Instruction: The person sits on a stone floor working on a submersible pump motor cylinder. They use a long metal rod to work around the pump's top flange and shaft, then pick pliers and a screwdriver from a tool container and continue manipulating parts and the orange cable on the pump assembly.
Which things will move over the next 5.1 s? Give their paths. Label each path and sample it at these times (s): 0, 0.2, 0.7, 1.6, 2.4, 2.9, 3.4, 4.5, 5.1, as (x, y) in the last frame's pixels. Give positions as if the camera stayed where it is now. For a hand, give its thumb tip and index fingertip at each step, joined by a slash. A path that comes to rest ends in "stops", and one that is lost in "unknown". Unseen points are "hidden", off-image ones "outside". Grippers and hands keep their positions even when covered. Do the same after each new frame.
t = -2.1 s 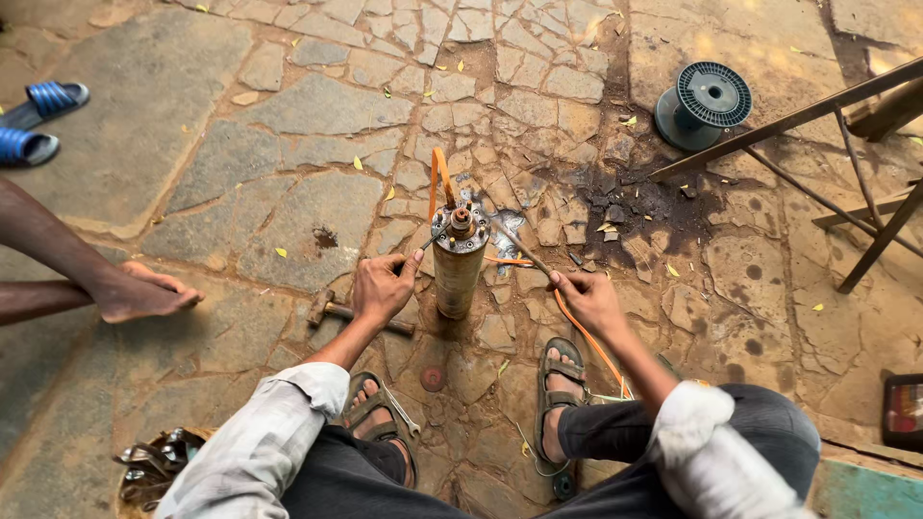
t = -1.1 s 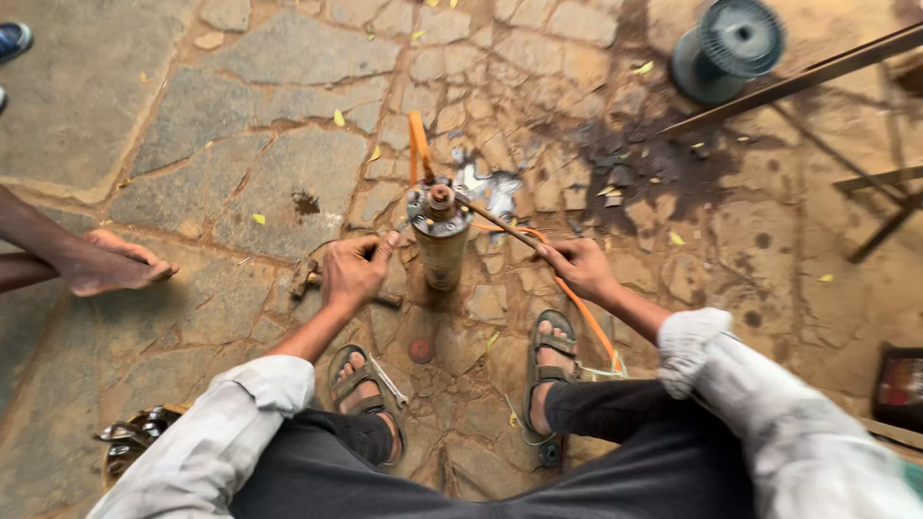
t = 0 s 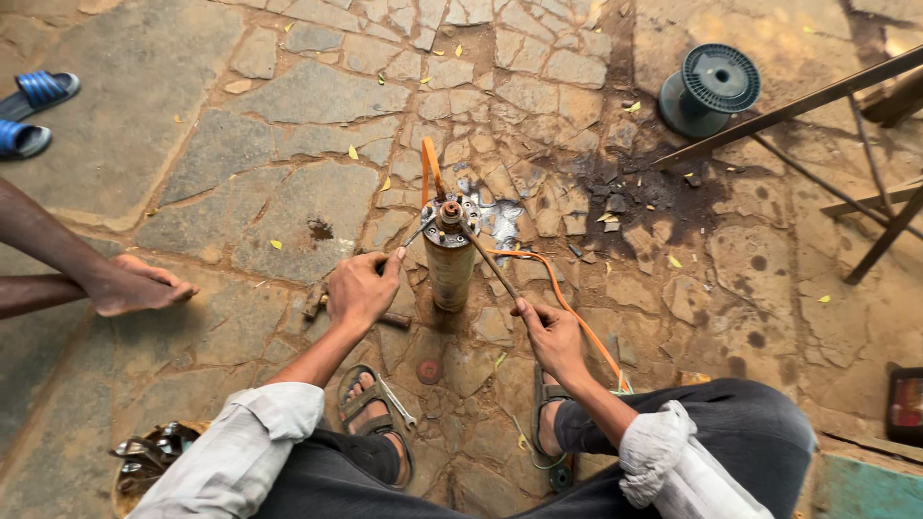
long screwdriver with green handle: (515, 296) (515, 298) (517, 316) (555, 245) (548, 250) (545, 245) (542, 250) (521, 298) (502, 312)
thin metal hex key: (412, 238) (418, 238) (420, 252) (419, 234) (421, 263) (421, 269) (420, 253) (426, 237) (418, 228)
left hand: (404, 248)/(390, 262) (407, 251)/(394, 257) (415, 261)/(400, 269) (411, 248)/(394, 254) (415, 273)/(400, 300) (414, 277)/(407, 296) (416, 264)/(402, 268) (419, 251)/(402, 255) (409, 237)/(401, 244)
right hand: (521, 304)/(516, 315) (522, 307)/(518, 318) (521, 326)/(512, 325) (559, 249)/(559, 256) (555, 253)/(552, 256) (546, 246)/(543, 246) (537, 249)/(534, 254) (525, 305)/(521, 319) (503, 318)/(500, 334)

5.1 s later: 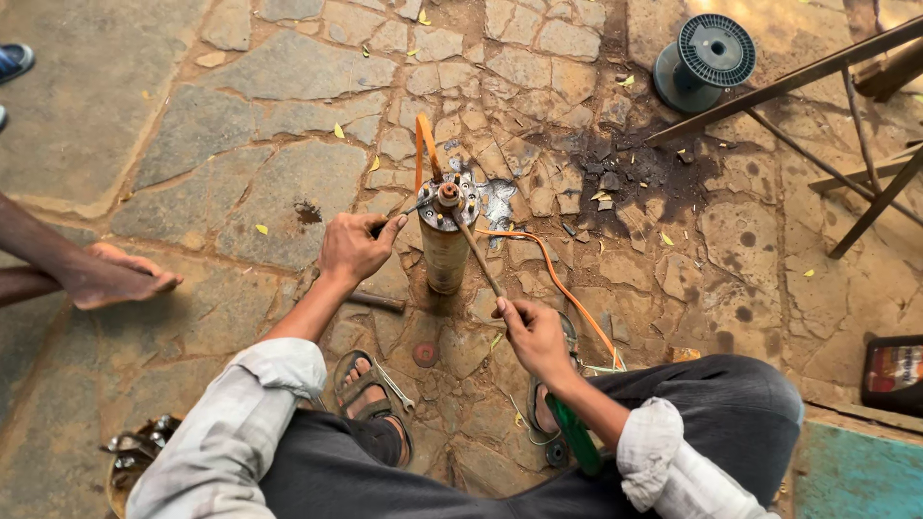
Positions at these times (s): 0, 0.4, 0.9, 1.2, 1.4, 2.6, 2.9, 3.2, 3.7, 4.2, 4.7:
long screwdriver with green handle: (499, 294) (494, 305) (521, 303) (547, 251) (532, 247) (542, 232) (545, 235) (544, 238) (537, 219) (546, 227) (547, 233)
thin metal hex key: (411, 211) (413, 222) (414, 214) (410, 214) (406, 218) (416, 238) (411, 243) (415, 251) (413, 229) (420, 230) (423, 236)
left hand: (403, 220)/(394, 226) (404, 229)/(395, 243) (407, 225)/(394, 231) (400, 223)/(390, 233) (396, 230)/(386, 246) (405, 246)/(392, 260) (399, 257)/(389, 262) (406, 260)/(394, 284) (406, 238)/(388, 257) (420, 239)/(410, 243) (416, 247)/(405, 265)
right hand: (501, 301)/(497, 317) (495, 316)/(494, 327) (525, 308)/(515, 308) (550, 251)/(549, 259) (539, 251)/(532, 258) (548, 234)/(545, 240) (549, 238)/(547, 247) (546, 240)/(544, 248) (536, 219)/(532, 221) (547, 225)/(541, 231) (544, 230)/(538, 236)

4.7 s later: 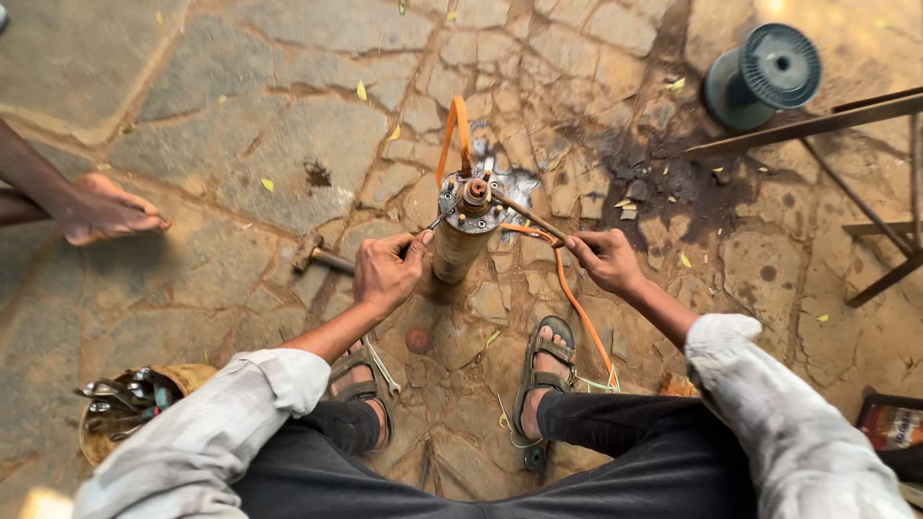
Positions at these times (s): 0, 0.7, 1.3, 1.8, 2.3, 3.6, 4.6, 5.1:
long screwdriver with green handle: (565, 239) (573, 228) (560, 244) (569, 253) (570, 243) (569, 242) (483, 303) (481, 311)
thin metal hex key: (436, 222) (432, 200) (427, 198) (434, 213) (421, 207) (430, 211) stops
left hand: (427, 234)/(413, 249) (424, 213)/(408, 224) (420, 214)/(409, 250) (429, 220)/(413, 226) (413, 221)/(396, 239) (421, 219)/(402, 243) (421, 217)/(409, 228) (421, 222)/(399, 247)
right hand: (564, 236)/(556, 240) (576, 233)/(574, 230) (571, 246)/(563, 251) (577, 248)/(568, 242) (578, 255)/(576, 254) (574, 247)/(571, 244) (487, 312)/(478, 331) (479, 322)/(472, 320)

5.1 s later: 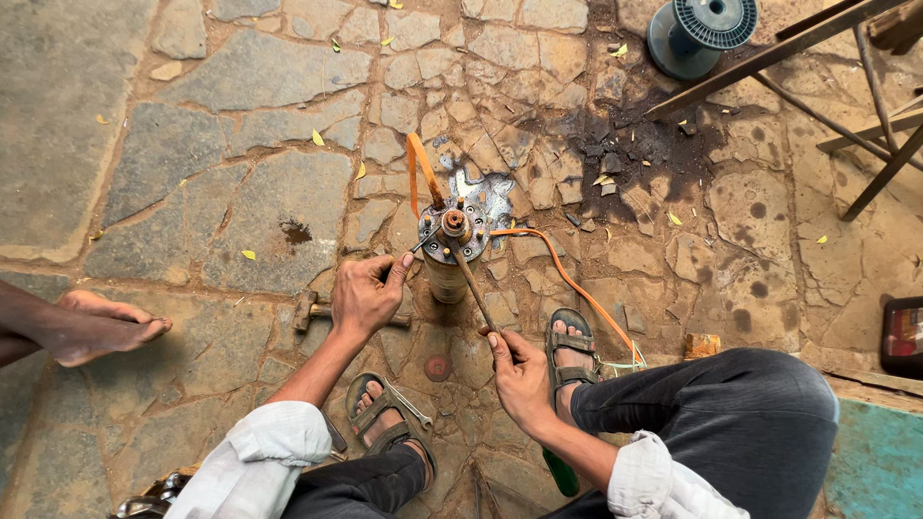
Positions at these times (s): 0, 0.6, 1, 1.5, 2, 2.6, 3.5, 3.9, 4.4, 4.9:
long screwdriver with green handle: (490, 326) (501, 322) (492, 311) (501, 315) (498, 304) (493, 307) (541, 259) (534, 257) (534, 253) (513, 297)
thin metal hex key: (418, 245) (416, 231) (410, 232) (408, 245) (407, 228) (409, 232) (409, 225) (398, 237) (402, 231) (410, 223)
left hand: (409, 255)/(394, 285) (408, 243)/(401, 251) (401, 244)/(393, 264) (397, 256)/(386, 282) (398, 235)/(385, 261) (400, 246)/(384, 276) (399, 235)/(379, 270) (394, 246)/(374, 269) (394, 241)/(377, 263) (402, 232)/(381, 261)
right hand: (491, 338)/(484, 337) (500, 331)/(488, 325) (493, 321)/(480, 318) (504, 315)/(513, 350) (500, 310)/(504, 336) (497, 312)/(502, 329) (546, 268)/(547, 263) (534, 261)/(540, 267) (534, 257)/(534, 258) (517, 305)/(520, 304)

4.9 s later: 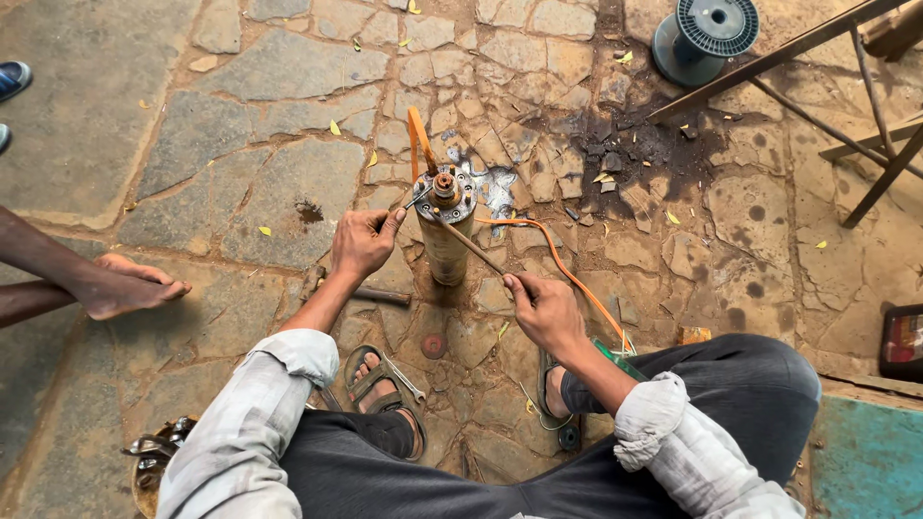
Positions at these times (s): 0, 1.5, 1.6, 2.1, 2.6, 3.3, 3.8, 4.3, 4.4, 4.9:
long screwdriver with green handle: (505, 274) (545, 249) (539, 245) (530, 245) (530, 239) (513, 273) (499, 279) (485, 294) (483, 290) (527, 245)
thin metal hex key: (412, 202) (415, 205) (413, 205) (410, 218) (409, 207) (405, 205) (409, 212) (418, 223) (418, 220) (413, 205)
left hand: (404, 209)/(385, 237) (408, 215)/(391, 240) (402, 215)/(390, 240) (398, 224)/(380, 245) (400, 214)/(382, 236) (400, 214)/(391, 226) (400, 218)/(384, 236) (409, 231)/(403, 240) (409, 230)/(401, 245) (403, 214)/(393, 236)
right hand: (508, 280)/(511, 282) (547, 259)/(544, 260) (545, 249)/(544, 247) (531, 251)/(527, 242) (536, 245)/(533, 235) (518, 276)/(515, 282) (502, 282)/(498, 298) (486, 297)/(488, 317) (484, 292)/(486, 312) (535, 250)/(535, 259)

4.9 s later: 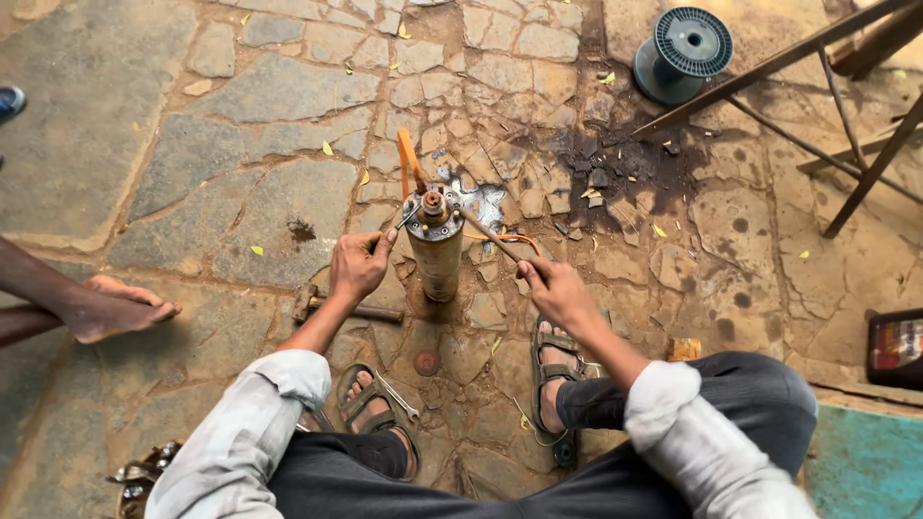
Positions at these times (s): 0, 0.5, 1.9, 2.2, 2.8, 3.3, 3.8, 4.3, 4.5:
long screwdriver with green handle: (518, 259) (515, 250) (486, 299) (480, 311) (539, 267) (517, 250) (514, 248) (507, 285) (508, 295)
thin metal hex key: (404, 222) (399, 233) (404, 232) (405, 241) (407, 224) (403, 228) (403, 223) stops
right hand: (525, 265)/(525, 274) (517, 255)/(516, 259) (486, 301)/(485, 320) (481, 314)/(491, 337) (534, 276)/(535, 290) (520, 256)/(514, 250) (518, 255)/(517, 251) (512, 291)/(507, 293) (511, 297)/(497, 308)

